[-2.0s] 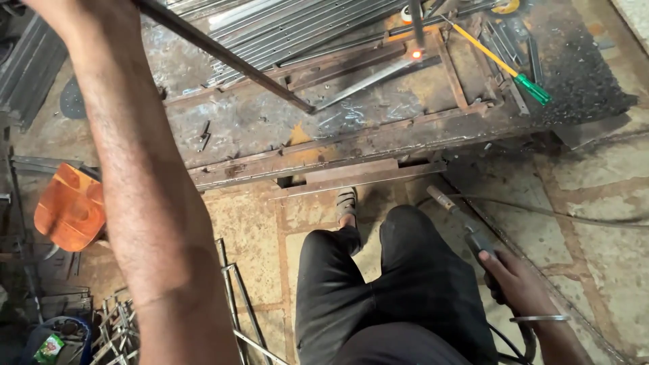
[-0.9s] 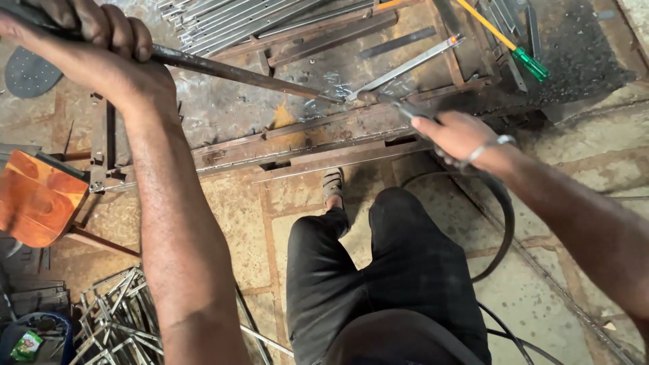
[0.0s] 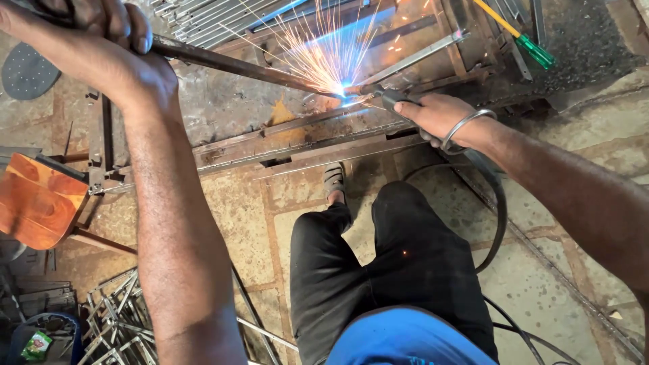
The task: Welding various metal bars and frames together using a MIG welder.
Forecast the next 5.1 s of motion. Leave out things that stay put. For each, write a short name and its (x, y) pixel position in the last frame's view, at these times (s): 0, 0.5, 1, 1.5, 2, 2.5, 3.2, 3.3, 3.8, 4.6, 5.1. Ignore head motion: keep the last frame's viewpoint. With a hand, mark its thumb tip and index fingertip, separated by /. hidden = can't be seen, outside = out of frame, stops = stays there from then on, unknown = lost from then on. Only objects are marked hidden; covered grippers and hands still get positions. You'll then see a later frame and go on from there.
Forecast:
rectangular metal frame: (248, 70) (252, 70) (255, 70) (257, 70) (257, 69) (258, 70) (253, 69) (253, 69) (253, 71) (194, 63) outside
MIG welding torch: (398, 101) (398, 100) (400, 99) (397, 101) (396, 102) (395, 103) (394, 104) (399, 103) (460, 160) (502, 198) (503, 193)
left hand: (11, 31)/(81, 24) (4, 29)/(80, 14) (5, 27)/(83, 18) (8, 28)/(93, 17) (13, 25)/(90, 6) (11, 16)/(90, 5) (16, 17)/(91, 14) (16, 17)/(90, 13) (13, 26)/(79, 26) outside outside
right hand: (396, 106)/(421, 131) (397, 106)/(424, 133) (401, 102)/(423, 129) (397, 105)/(424, 133) (397, 107)/(424, 135) (395, 108)/(421, 136) (397, 110)/(419, 136) (399, 110)/(424, 137) (464, 173)/(467, 193) (507, 206)/(499, 220) (508, 204)/(498, 220)

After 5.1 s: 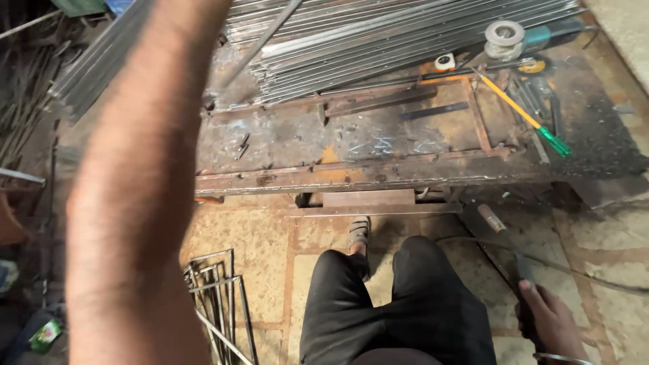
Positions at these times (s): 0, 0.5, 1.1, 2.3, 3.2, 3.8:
rectangular metal frame: (259, 46) (313, 57) (352, 83) (323, 165) (374, 160) (374, 160)
MIG welding torch: (522, 269) (519, 299) (515, 306) (501, 299) (475, 260) (473, 260)
left hand: (294, 6)/(276, 9) (325, 68)/(315, 63) (323, 92)/(316, 87) (356, 181)/(338, 168) (475, 237)/(426, 216) (474, 237)/(429, 230)
right hand: (527, 280)/(517, 296) (525, 308)/(519, 321) (518, 318)/(515, 334) (500, 312)/(498, 328) (478, 273)/(470, 278) (476, 272)/(470, 270)

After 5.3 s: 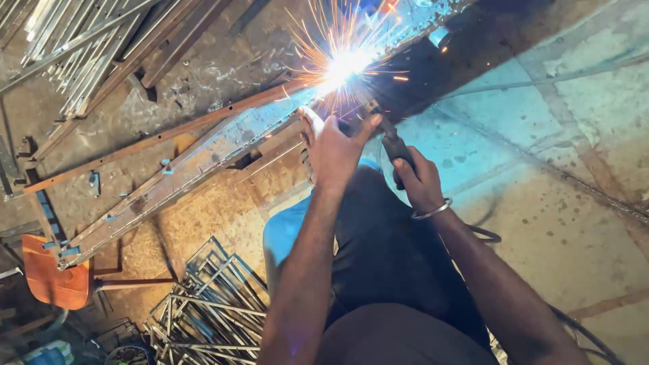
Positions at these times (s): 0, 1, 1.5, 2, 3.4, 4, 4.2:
rectangular metal frame: (188, 127) (188, 127) (188, 127) (188, 127) (217, 131) (184, 125) (173, 115)
MIG welding torch: (394, 144) (392, 144) (391, 142) (395, 145) (440, 196) (430, 175) (416, 155)
left hand: (380, 119)/(342, 130) (377, 122)/(333, 121) (378, 123)/(340, 135) (379, 125)/(341, 135) (215, 18)/outside (142, 4)/(110, 6) (111, 3)/(80, 6)
right hand: (398, 159)/(393, 160) (396, 160)/(396, 159) (396, 158)/(391, 160) (399, 161)/(397, 159) (444, 211)/(444, 208) (433, 196)/(436, 192) (415, 178)/(423, 171)

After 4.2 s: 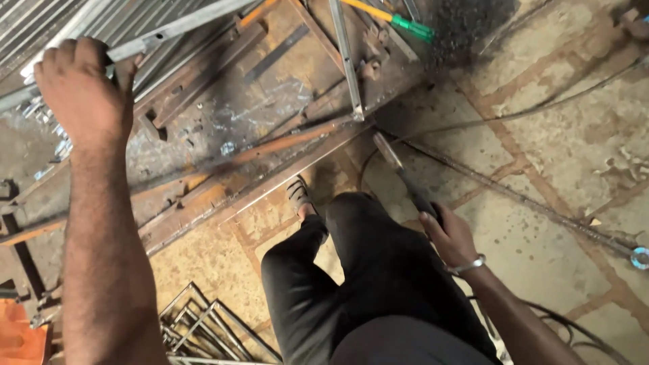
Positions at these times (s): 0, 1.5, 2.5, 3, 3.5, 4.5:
MIG welding torch: (418, 196) (387, 175) stops
left hand: (139, 74)/(108, 77) (125, 66)/(81, 30) (129, 66)/(99, 42) (126, 61)/(104, 48) stops
right hand: (422, 217)/(425, 210) (386, 185)/(398, 176) stops

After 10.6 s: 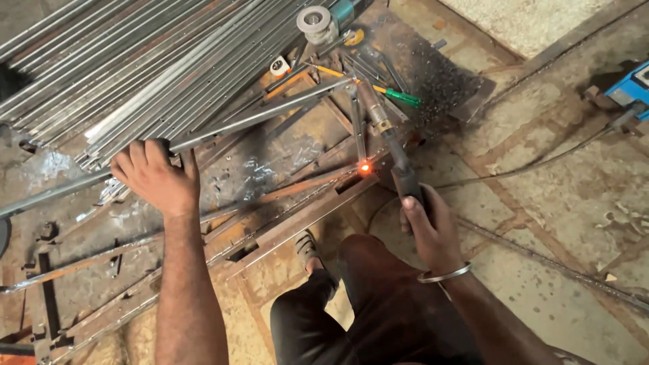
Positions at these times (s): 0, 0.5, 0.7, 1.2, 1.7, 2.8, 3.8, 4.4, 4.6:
MIG welding torch: (404, 174) (402, 175) (401, 175) (397, 176) (397, 177) (393, 180) (389, 182) (422, 195) (443, 206)
left hand: (190, 148)/(166, 154) (187, 149)/(165, 154) (187, 149)/(165, 154) (180, 154)/(165, 154) (179, 154)/(164, 156) (176, 154)/(162, 156) (176, 144)/(162, 157) (188, 147)/(158, 152) (206, 162)/(165, 168)
right hand: (409, 198)/(403, 190) (405, 197)/(399, 190) (403, 197)/(400, 190) (402, 198)/(396, 195) (401, 200)/(397, 194) (397, 202)/(392, 199) (393, 204)/(388, 197) (428, 215)/(424, 204) (445, 226)/(443, 218)

